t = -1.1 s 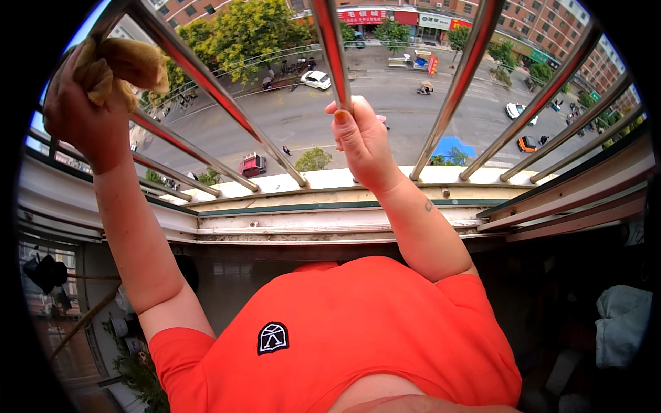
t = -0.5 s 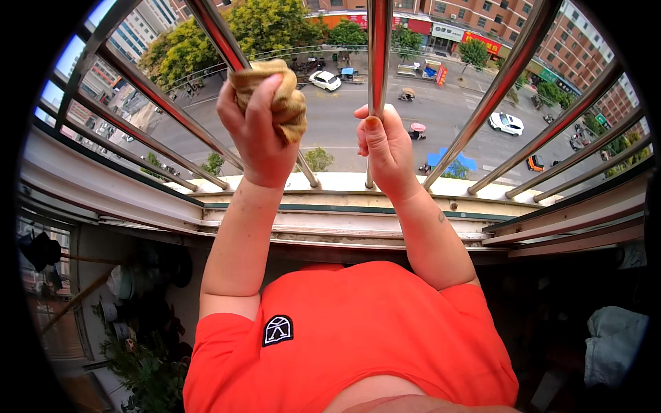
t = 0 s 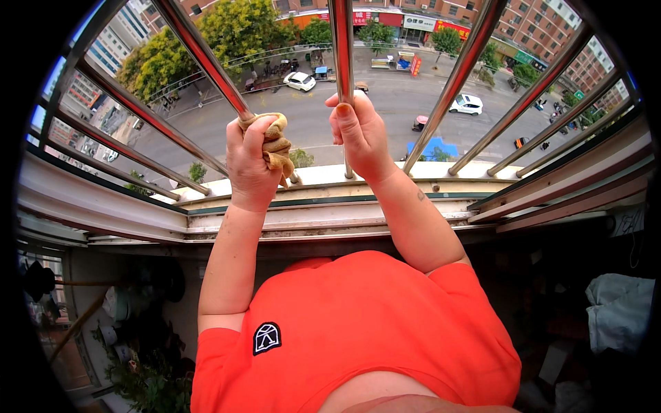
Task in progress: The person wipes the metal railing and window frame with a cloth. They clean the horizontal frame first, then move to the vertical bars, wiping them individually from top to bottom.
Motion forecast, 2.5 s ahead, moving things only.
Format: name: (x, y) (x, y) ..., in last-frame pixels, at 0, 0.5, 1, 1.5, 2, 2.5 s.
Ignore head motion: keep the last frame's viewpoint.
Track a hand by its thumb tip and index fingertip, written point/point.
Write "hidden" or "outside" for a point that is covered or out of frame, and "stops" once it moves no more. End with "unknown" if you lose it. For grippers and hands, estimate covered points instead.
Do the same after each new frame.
yellow-brown cleaning cloth: (274, 147) (230, 71) (283, 153) (254, 89) (278, 142) (241, 106)
left hand: (278, 139)/(272, 115) (232, 56)/(212, 38) (291, 151)/(284, 132) (263, 83)/(252, 59) (291, 138)/(276, 117) (253, 97)/(241, 78)
right hand: (342, 106)/(329, 104) (341, 112)/(330, 110) (343, 110)/(332, 108) (345, 108)/(337, 100) (306, 353)/(290, 306) (300, 379)/(279, 343)

